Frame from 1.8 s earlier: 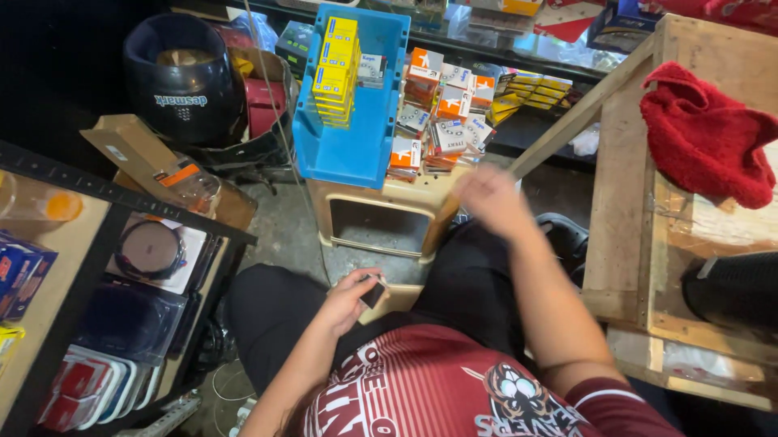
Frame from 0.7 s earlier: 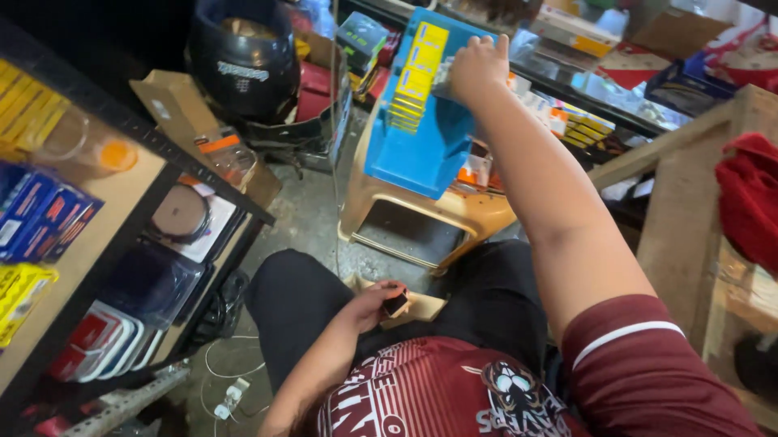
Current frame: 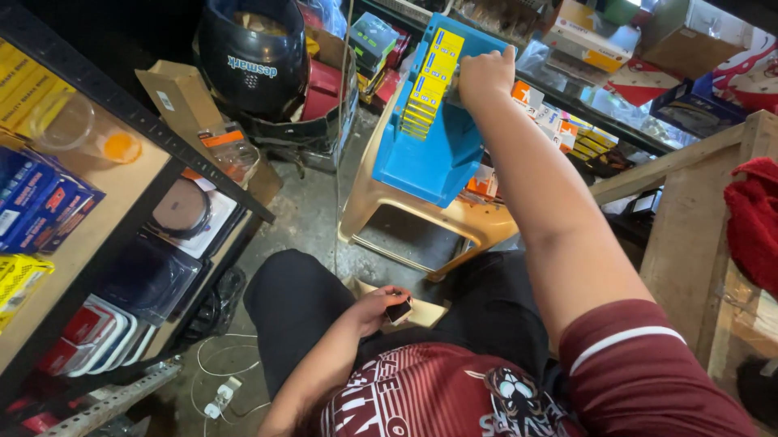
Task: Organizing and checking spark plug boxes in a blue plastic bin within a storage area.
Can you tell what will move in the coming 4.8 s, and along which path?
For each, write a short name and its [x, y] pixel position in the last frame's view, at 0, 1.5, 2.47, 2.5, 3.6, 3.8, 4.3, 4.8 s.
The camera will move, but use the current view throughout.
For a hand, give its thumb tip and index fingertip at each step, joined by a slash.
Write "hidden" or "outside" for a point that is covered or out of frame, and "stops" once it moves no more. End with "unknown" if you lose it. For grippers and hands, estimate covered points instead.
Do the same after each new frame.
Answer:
small white box with black side: hidden [592, 218] [460, 66] [460, 66] [469, 63] stops
small white box with black lettering: hidden [561, 196] hidden hidden hidden [545, 186] [583, 195] [568, 198]
right hand: [467, 78]/[475, 78] [657, 227]/[563, 182] [469, 66]/[471, 53] [470, 66]/[473, 56] [580, 173]/[583, 164] [527, 207]/[554, 173] [559, 205]/[596, 189] [545, 204]/[574, 191]

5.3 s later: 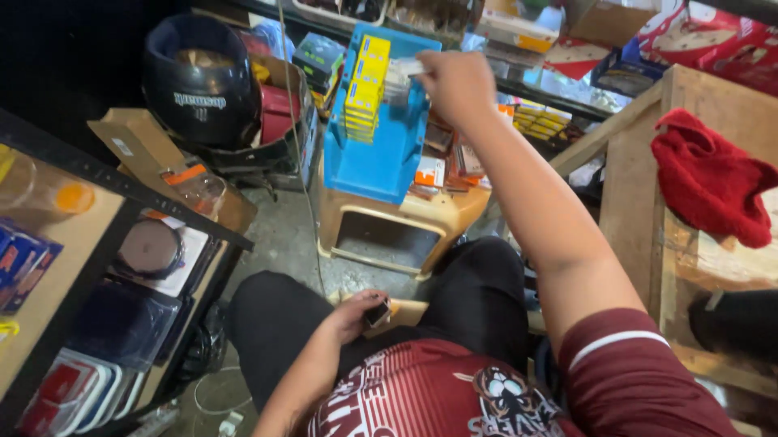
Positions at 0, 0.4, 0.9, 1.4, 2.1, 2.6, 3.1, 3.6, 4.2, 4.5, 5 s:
small white box with black lettering: [412, 67] [392, 66] [391, 62] [400, 63] stops
white Koyo box with red end: [489, 166] [489, 166] [489, 166] [489, 166] [489, 166] [488, 175] [489, 185] [522, 194] [551, 167] [545, 191] [546, 193]
right hand: [422, 77]/[422, 59] [404, 77]/[411, 75] [400, 62]/[409, 59] [429, 57]/[434, 52] [476, 176]/[491, 141] [471, 187]/[490, 163] [471, 196]/[493, 174] [522, 182]/[526, 187] [556, 185]/[560, 146] [523, 196]/[547, 183] [533, 196]/[546, 184]

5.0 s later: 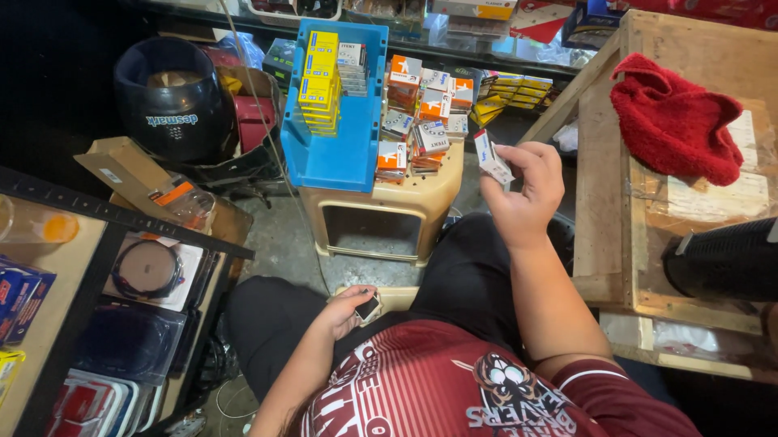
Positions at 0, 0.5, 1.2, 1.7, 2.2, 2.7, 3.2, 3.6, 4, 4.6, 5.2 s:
small white box with black side: [367, 306] [369, 307] [368, 306] [369, 304] [372, 303] [376, 301] [370, 307] [343, 281] [331, 298] [345, 294] [331, 306]
small white box with black lettering: [351, 53] [351, 53] [351, 53] [351, 53] [351, 53] [351, 53] [351, 53] [351, 53] [351, 53] [350, 53] [375, 265]
white Koyo box with red end: [491, 158] [498, 149] [495, 148] [483, 147] [400, 91] [355, 49] [358, 52] [334, 186] [327, 261] [346, 265] [345, 271]
left hand: [373, 291]/[375, 286] [374, 291]/[376, 285] [374, 290]/[376, 286] [375, 289]/[378, 285] [371, 293]/[379, 286] [376, 289]/[381, 285] [371, 286]/[379, 290] [333, 242]/[353, 237] [324, 261]/[333, 265] [341, 265]/[354, 268] [336, 272]/[364, 276]
right hand: [490, 164]/[497, 150] [507, 155]/[514, 128] [546, 150]/[515, 139] [491, 170]/[502, 136] [395, 104]/[406, 84] [363, 54]/[363, 39] [367, 61]/[364, 37] [360, 205]/[346, 198] [338, 133]/[332, 119] [365, 64]/[375, 40] [388, 277]/[377, 248]

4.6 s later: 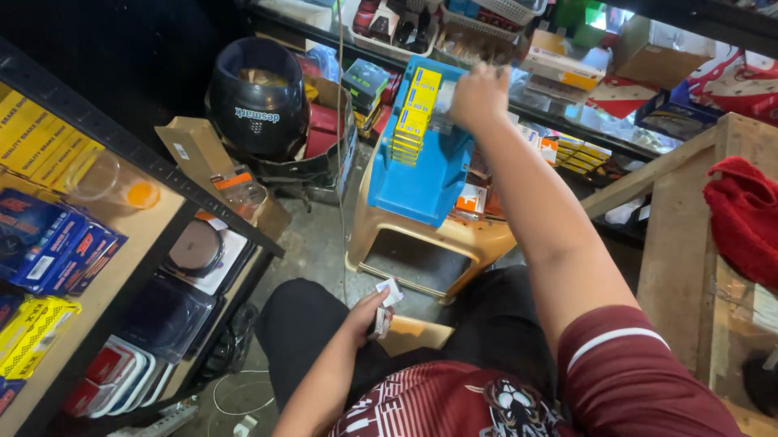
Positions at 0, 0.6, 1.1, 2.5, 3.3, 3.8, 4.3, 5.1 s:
small white box with black side: [381, 320] [367, 330] [391, 346] [394, 342] [394, 345] [392, 343] [377, 305] [387, 323]
small white box with black lettering: [447, 95] [427, 303] [415, 323] [414, 322] [416, 324] [414, 322] [416, 265] [433, 282]
white Koyo box with red end: [389, 291] [388, 299] [402, 309] [442, 99] [442, 92] [446, 95] stops
left hand: [384, 291]/[394, 296] [380, 297]/[404, 307] [404, 314]/[413, 320] [409, 313]/[419, 325] [410, 316]/[420, 327] [407, 316]/[417, 325] [390, 263]/[419, 257] [403, 276]/[436, 280]
right hand: [458, 108]/[474, 87] [436, 318]/[431, 286] [411, 350]/[406, 300] [455, 121]/[440, 73] [448, 105]/[456, 91] [445, 104]/[456, 79] [528, 216]/[528, 204] [443, 311]/[446, 262]

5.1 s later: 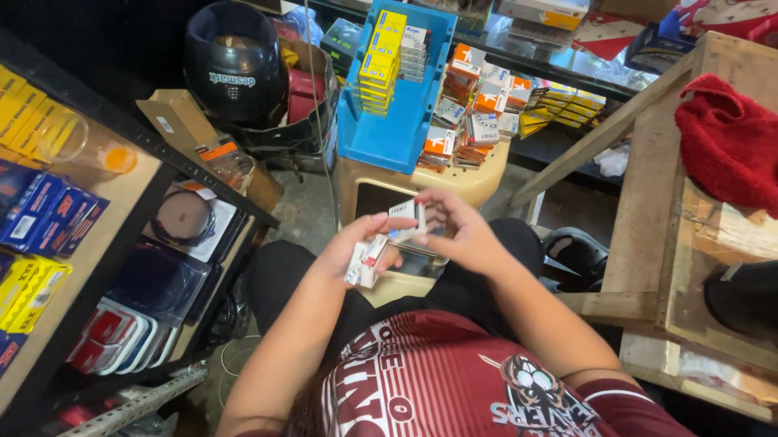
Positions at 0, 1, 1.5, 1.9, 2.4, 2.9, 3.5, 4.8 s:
small white box with black side: [365, 262] [389, 257] [404, 292] hidden hidden hidden hidden hidden
small white box with black lettering: [406, 217] [408, 249] hidden hidden hidden hidden hidden hidden
white Koyo box with black side: [496, 76] [496, 76] [496, 76] [496, 76] [496, 76] [496, 76] [496, 77] [521, 106]
left hand: [377, 215]/[411, 218] [388, 218]/[404, 225] [410, 299]/[412, 281] [397, 294]/[399, 282] [264, 311]/[264, 330] [268, 334]/[262, 347] [278, 337]/[259, 341] [274, 340]/[269, 370]
right hand: [416, 244]/[418, 197] [408, 269]/[406, 228] [443, 284]/[440, 256] [483, 198]/[480, 194] [520, 154]/[525, 146] [525, 77]/[531, 59] [499, 94]/[497, 73] [547, 118]/[517, 95]

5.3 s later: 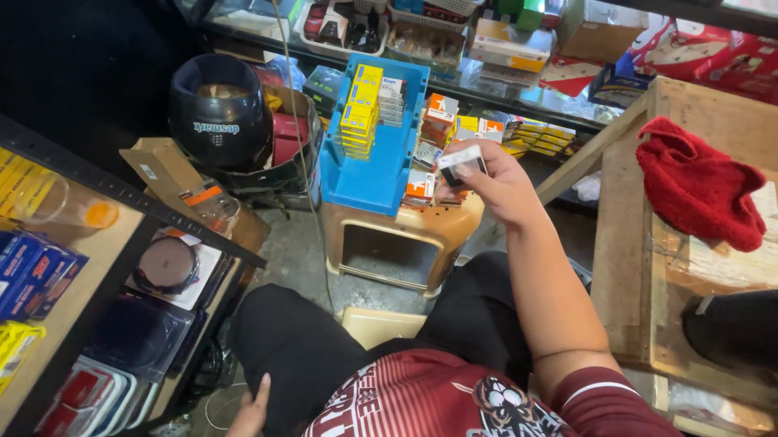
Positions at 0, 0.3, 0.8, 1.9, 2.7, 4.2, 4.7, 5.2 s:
white Koyo box with black side: [462, 165] [459, 176] [449, 172] [385, 82] [394, 78] stops
left hand: [266, 378]/[252, 392] [270, 377]/[253, 398] [265, 376]/[255, 385] [268, 375]/[252, 388] [269, 378]/[246, 395] [264, 372]/[249, 400] [262, 375]/[243, 377] [263, 379]/[247, 400]
right hand: [461, 171]/[451, 154] [446, 197]/[459, 171] [443, 191]/[453, 180] [390, 89]/[387, 84] [471, 93]/[472, 87] [436, 132]/[449, 105] stops

